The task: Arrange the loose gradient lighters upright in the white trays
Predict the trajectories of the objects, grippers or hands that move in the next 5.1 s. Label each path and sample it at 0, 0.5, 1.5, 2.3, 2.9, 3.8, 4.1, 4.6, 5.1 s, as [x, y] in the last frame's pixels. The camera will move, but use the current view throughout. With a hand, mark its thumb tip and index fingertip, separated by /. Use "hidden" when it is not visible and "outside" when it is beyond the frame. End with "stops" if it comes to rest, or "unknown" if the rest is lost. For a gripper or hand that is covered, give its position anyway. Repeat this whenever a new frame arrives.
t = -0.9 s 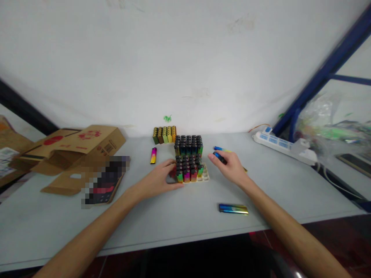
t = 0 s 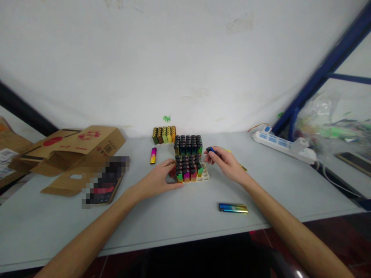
blue-gold gradient lighter: [213, 153] [205, 165] [199, 175] stops
blue-gold gradient lighter: [221, 150] [221, 150] [221, 150] [232, 141] [224, 155] [225, 154] [216, 153] [206, 158] [204, 161]
right hand: [209, 154]/[205, 158] [205, 170]/[207, 165] [212, 159]/[215, 161] [225, 142]/[225, 141] [215, 150]/[223, 165] [223, 143]/[221, 158] [215, 147]/[207, 151] [205, 159]/[206, 154] [204, 163]/[205, 158]

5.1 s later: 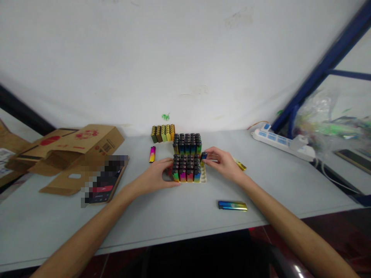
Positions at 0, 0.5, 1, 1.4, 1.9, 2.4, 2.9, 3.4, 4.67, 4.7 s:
blue-gold gradient lighter: [232, 205] [232, 205] [230, 204] [219, 173] [221, 148] [222, 152] [220, 150] [213, 154] [201, 161] [201, 161]
left hand: [180, 183]/[180, 171] [180, 183]/[180, 172] [181, 183]/[179, 174] [180, 183]/[180, 172] [178, 182]/[178, 172] [179, 181]/[175, 175] [179, 181]/[175, 173] [180, 181]/[173, 152] [183, 181]/[178, 149] [183, 181]/[179, 150]
right hand: [203, 161]/[204, 156] [203, 163]/[202, 160] [225, 207]/[223, 196] [213, 178]/[214, 180] [213, 145]/[216, 153] [212, 149]/[220, 159] [210, 147]/[214, 153] [210, 152]/[207, 150] [212, 156]/[216, 158] [215, 153]/[219, 156]

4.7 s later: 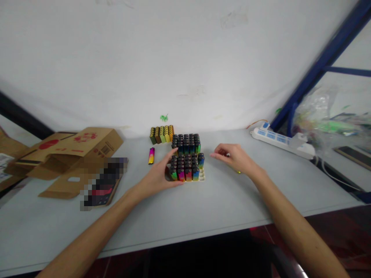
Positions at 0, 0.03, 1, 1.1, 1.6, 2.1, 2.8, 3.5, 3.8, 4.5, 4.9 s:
silver-gold gradient lighter: hidden hidden [234, 162] [233, 161] [230, 149] [224, 146] [228, 149] [216, 151] [208, 164] [200, 166] [200, 165]
right hand: [211, 156]/[216, 158] [214, 153]/[218, 156] [223, 162]/[228, 159] [223, 161]/[229, 159] [221, 147]/[221, 148] [220, 144]/[217, 147] [218, 147]/[230, 156] [211, 153]/[210, 155] [205, 164]/[210, 165] [199, 168]/[204, 162] [214, 153]/[217, 152]

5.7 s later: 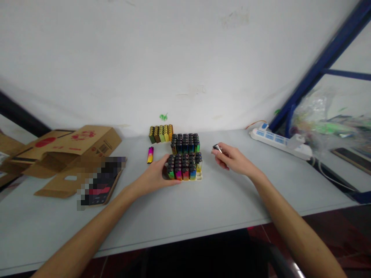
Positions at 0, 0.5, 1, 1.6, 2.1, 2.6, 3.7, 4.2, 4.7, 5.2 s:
silver-gold gradient lighter: [219, 151] [221, 153] [223, 151] [208, 164] [199, 166] [201, 166] [204, 164] stops
pink-yellow gradient lighter: [150, 155] [150, 155] [150, 155] [150, 155] [150, 155] [150, 153] [151, 163] stops
left hand: [181, 182]/[175, 164] [181, 182]/[175, 163] [181, 182]/[176, 163] [181, 182]/[177, 164] [168, 170]/[174, 152] [156, 153]/[150, 150] [156, 155]/[149, 153] [153, 148]/[155, 147] [161, 147]/[165, 147] [164, 149]/[165, 151]
right hand: [213, 152]/[219, 158] [211, 151]/[224, 161] [212, 150]/[223, 159] [206, 165]/[205, 162] [200, 170]/[205, 166] [199, 173]/[202, 169] [202, 175]/[206, 170] [203, 170]/[207, 168] [205, 168]/[208, 167] [206, 167]/[208, 168]

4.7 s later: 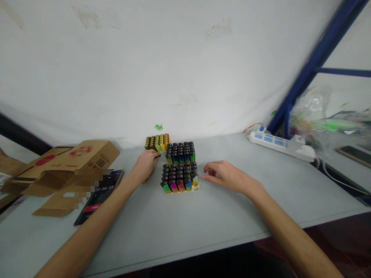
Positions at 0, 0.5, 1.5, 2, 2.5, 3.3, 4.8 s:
white tray of multicolored lighters: [180, 179] [180, 179] [180, 179] [180, 176] [177, 173] [181, 174] [182, 167]
left hand: [158, 157]/[163, 157] [161, 159]/[162, 161] [155, 165]/[157, 166] [151, 179]/[153, 180] [162, 188]/[165, 189] [164, 186]/[168, 187] [171, 195]/[177, 195]
right hand: [201, 177]/[205, 176] [203, 177]/[206, 178] [199, 187]/[200, 158] [190, 191]/[195, 148] [189, 183]/[196, 157] [195, 186]/[200, 184] [194, 177]/[204, 175]

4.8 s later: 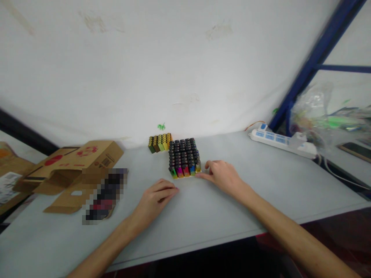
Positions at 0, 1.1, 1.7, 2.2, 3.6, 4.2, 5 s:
left hand: [176, 192]/[181, 192] [197, 188]/[197, 187] [195, 186]/[193, 184] [195, 185]/[191, 182] [193, 189]/[198, 186] [191, 182]/[198, 187] [191, 180]/[198, 185]
right hand: [197, 174]/[207, 172] [196, 193]/[200, 190] [195, 188]/[198, 187] [196, 185]/[194, 183] [201, 176]/[197, 178] [202, 172]/[195, 172] [199, 177]/[199, 176]

